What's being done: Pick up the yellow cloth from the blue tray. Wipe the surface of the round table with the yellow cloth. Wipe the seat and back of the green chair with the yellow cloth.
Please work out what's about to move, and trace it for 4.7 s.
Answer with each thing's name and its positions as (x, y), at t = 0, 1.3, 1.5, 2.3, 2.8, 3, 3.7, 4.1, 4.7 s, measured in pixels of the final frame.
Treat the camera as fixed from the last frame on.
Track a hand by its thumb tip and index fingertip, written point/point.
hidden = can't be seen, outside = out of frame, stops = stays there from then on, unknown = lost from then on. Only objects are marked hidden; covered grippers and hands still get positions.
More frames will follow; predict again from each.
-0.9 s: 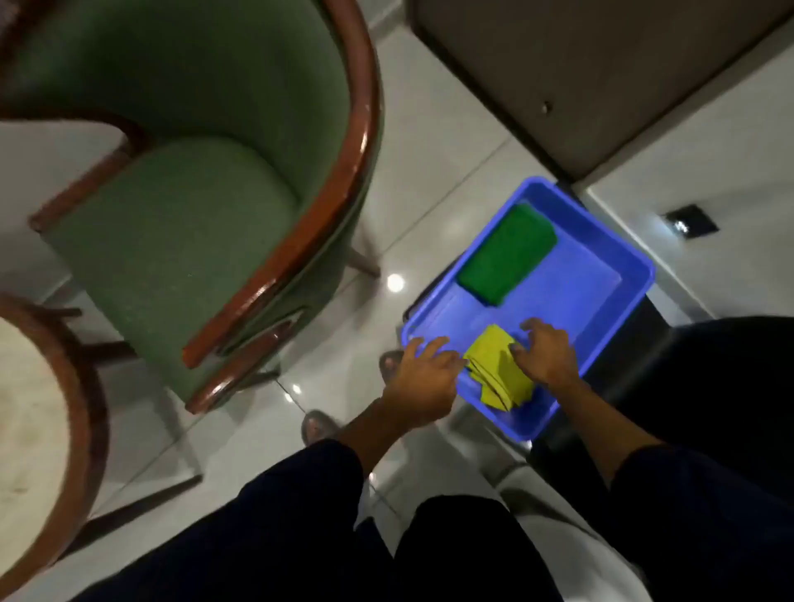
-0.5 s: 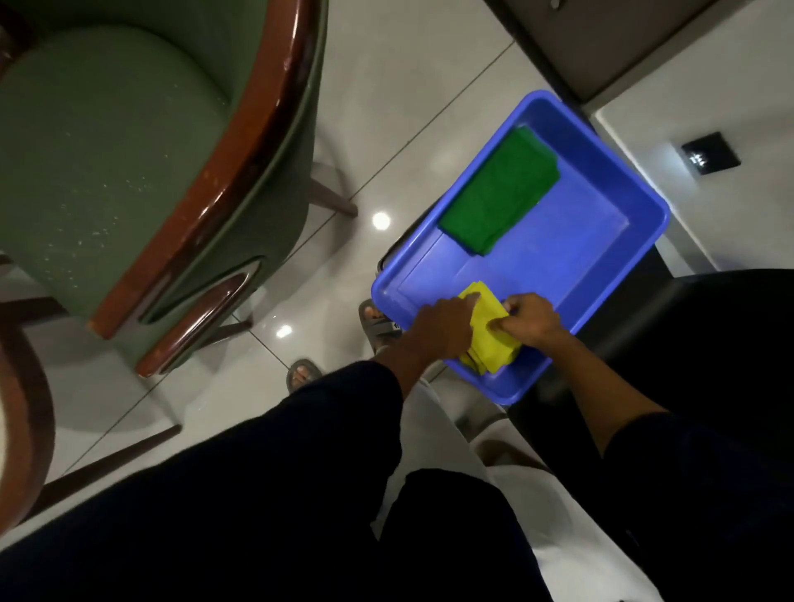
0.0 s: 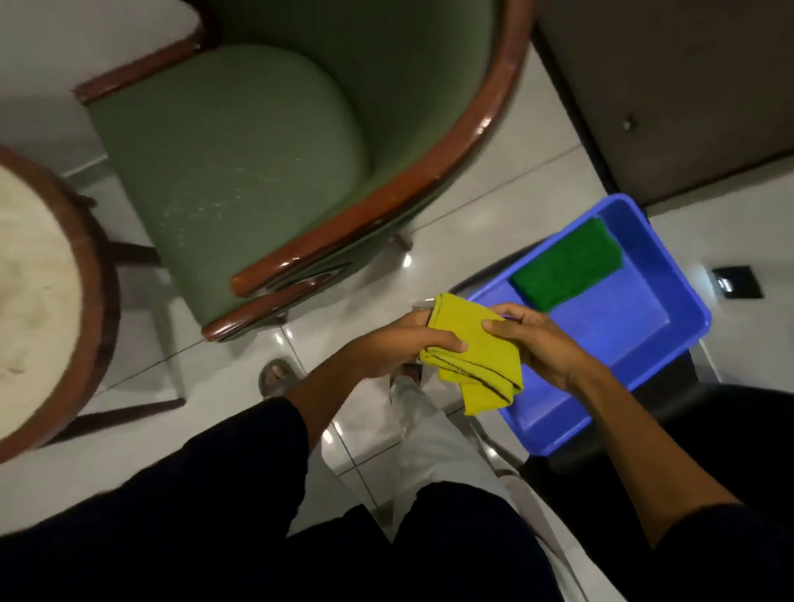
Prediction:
yellow cloth: (475, 351) (41, 268) (36, 236) (29, 231) (41, 237) (76, 260) (208, 125) (234, 213) (136, 194)
left hand: (459, 352)/(472, 331) outside outside outside outside outside (176, 269)/(162, 272) (169, 275)/(164, 274) (155, 287)/(149, 289)
right hand: (483, 327)/(479, 320) (29, 268)/(32, 228) (22, 237)/(36, 195) (21, 270)/(15, 226) (38, 270)/(38, 234) (78, 287)/(75, 257) (189, 140)/(203, 103) (247, 240)/(216, 232) (137, 232)/(137, 219)

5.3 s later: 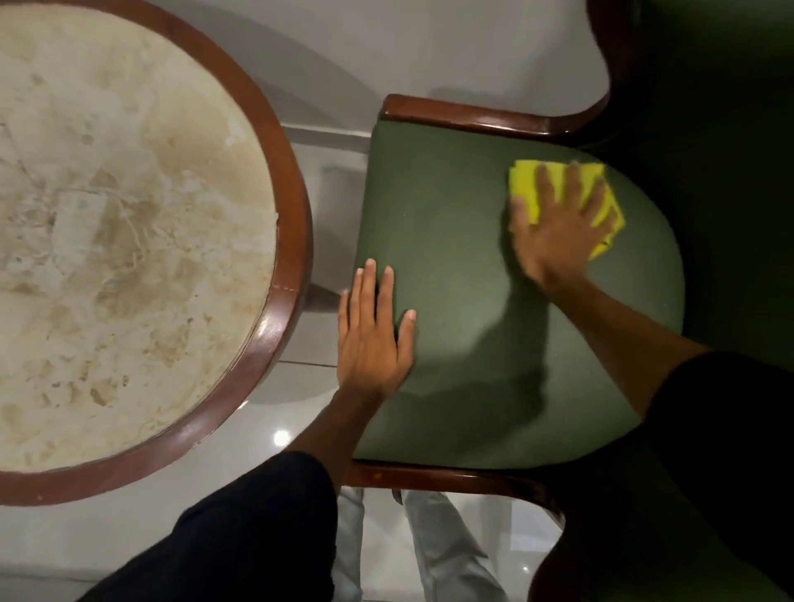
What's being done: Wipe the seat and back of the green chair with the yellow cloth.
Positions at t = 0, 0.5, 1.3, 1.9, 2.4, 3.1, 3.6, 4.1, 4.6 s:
yellow cloth: (564, 206) (673, 296) (511, 402) (651, 432) outside outside outside outside outside
left hand: (405, 310)/(383, 269) (440, 319)/(437, 274) (455, 299)/(469, 265) (681, 385)/(692, 399) outside outside outside outside outside
right hand: (519, 202)/(542, 173) (637, 281)/(674, 274) (473, 365)/(518, 363) (741, 421)/(708, 359) outside outside outside outside outside

